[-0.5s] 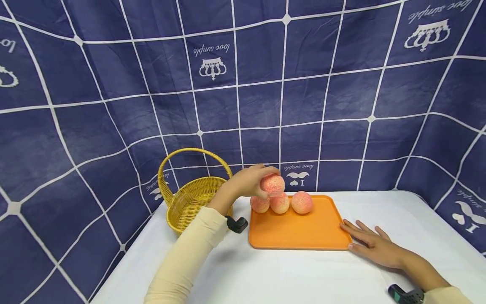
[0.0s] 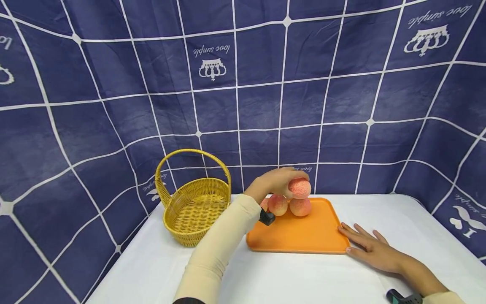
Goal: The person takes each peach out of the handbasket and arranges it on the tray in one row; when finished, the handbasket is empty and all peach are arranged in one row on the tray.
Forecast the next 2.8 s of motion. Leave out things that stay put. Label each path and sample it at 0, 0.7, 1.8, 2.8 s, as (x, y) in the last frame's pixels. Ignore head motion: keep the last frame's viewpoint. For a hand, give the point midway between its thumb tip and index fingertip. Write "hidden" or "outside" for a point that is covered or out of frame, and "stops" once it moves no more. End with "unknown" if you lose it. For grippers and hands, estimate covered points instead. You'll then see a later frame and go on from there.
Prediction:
pink peach: (300, 188) (324, 196) (325, 206) hidden
left hand: (300, 191) (325, 200) (328, 211) unknown

